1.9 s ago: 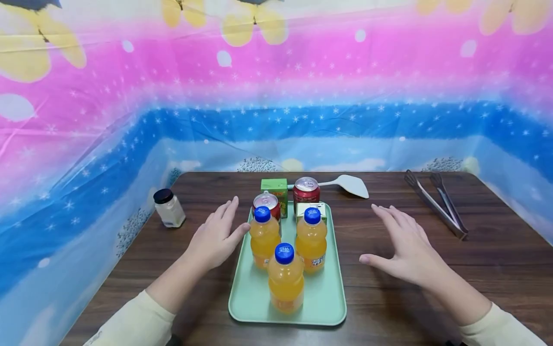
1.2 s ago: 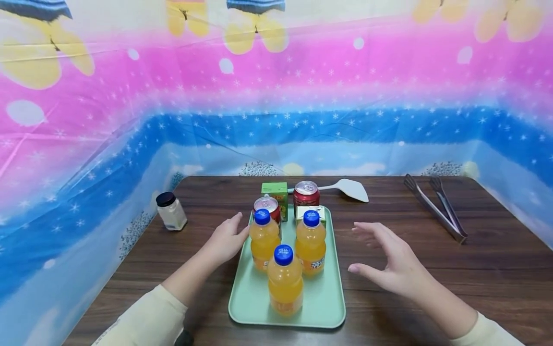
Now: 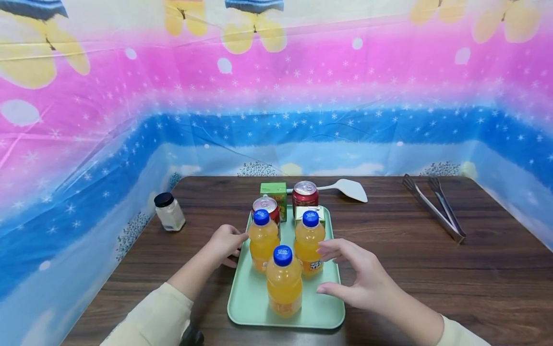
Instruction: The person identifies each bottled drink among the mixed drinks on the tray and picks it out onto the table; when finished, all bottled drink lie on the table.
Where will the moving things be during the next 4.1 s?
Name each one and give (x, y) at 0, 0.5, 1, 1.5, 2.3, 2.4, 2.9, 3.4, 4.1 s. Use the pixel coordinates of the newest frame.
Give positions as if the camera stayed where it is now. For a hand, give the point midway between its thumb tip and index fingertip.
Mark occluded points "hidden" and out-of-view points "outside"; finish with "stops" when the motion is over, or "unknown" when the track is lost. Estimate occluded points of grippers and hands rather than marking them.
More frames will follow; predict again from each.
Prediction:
orange soda bottle with blue cap: (284, 283) (284, 283) (284, 283) (284, 283) (284, 282) (284, 282) (284, 282) (285, 282) (298, 282)
right hand: (313, 262) (302, 263) (292, 265) (282, 269) (275, 267) (275, 266) (275, 266) (276, 266) (288, 266)

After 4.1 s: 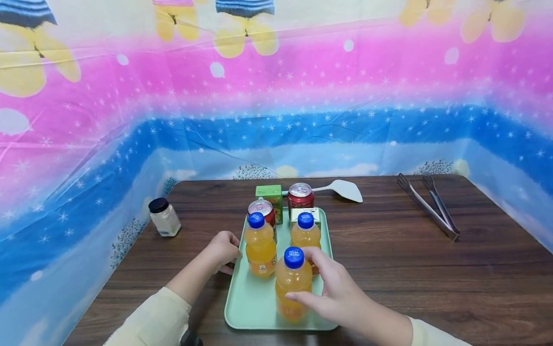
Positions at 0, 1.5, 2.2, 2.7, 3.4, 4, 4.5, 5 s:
orange soda bottle with blue cap: (294, 284) (336, 283) (340, 274) (344, 254) (345, 234) (345, 225) (345, 218) (347, 215)
right hand: (284, 268) (325, 265) (330, 258) (336, 238) (337, 219) (337, 209) (337, 203) (340, 199)

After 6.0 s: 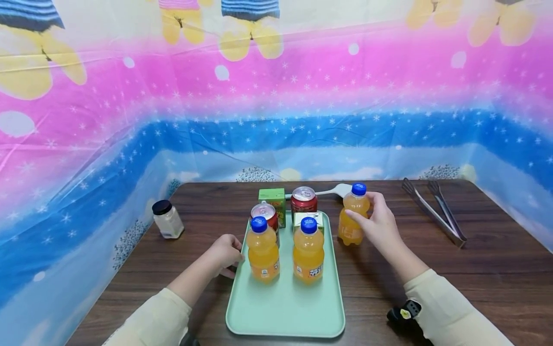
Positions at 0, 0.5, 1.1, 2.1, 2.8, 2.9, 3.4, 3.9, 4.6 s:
right hand: (347, 200) (346, 199) (346, 199) (351, 199) (367, 207) (370, 209) (378, 217) (374, 218) (359, 224)

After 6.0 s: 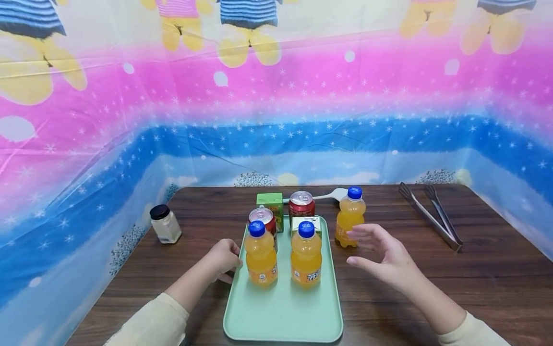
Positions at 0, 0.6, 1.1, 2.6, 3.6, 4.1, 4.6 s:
orange soda bottle with blue cap: (306, 256) (306, 256) (306, 256) (306, 256) (308, 255) (315, 257) (320, 258)
right hand: (342, 240) (327, 242) (314, 242) (296, 240) (298, 240) (304, 241) (311, 243)

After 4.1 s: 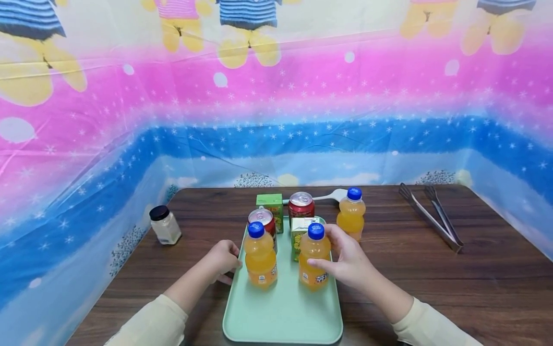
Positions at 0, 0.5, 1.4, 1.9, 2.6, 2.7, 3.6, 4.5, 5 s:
orange soda bottle with blue cap: (314, 258) (320, 259) (328, 257) (332, 257) (348, 256) (350, 256) (361, 257) (358, 253) (358, 253)
right hand: (304, 242) (310, 244) (318, 242) (322, 243) (337, 238) (339, 237) (349, 239) stops

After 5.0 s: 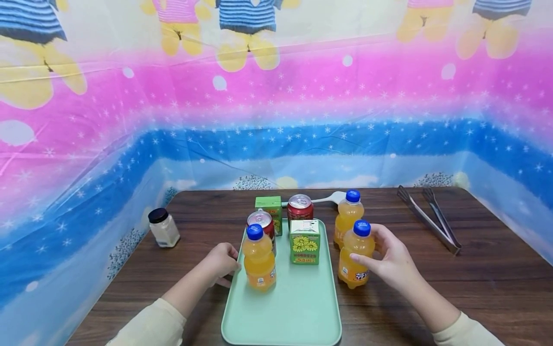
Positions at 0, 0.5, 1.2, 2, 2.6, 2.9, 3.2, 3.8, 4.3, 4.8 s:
right hand: (346, 238) (346, 238) (347, 238) (354, 233) (377, 219) (378, 219) (379, 218) (374, 224) (363, 235) (347, 250)

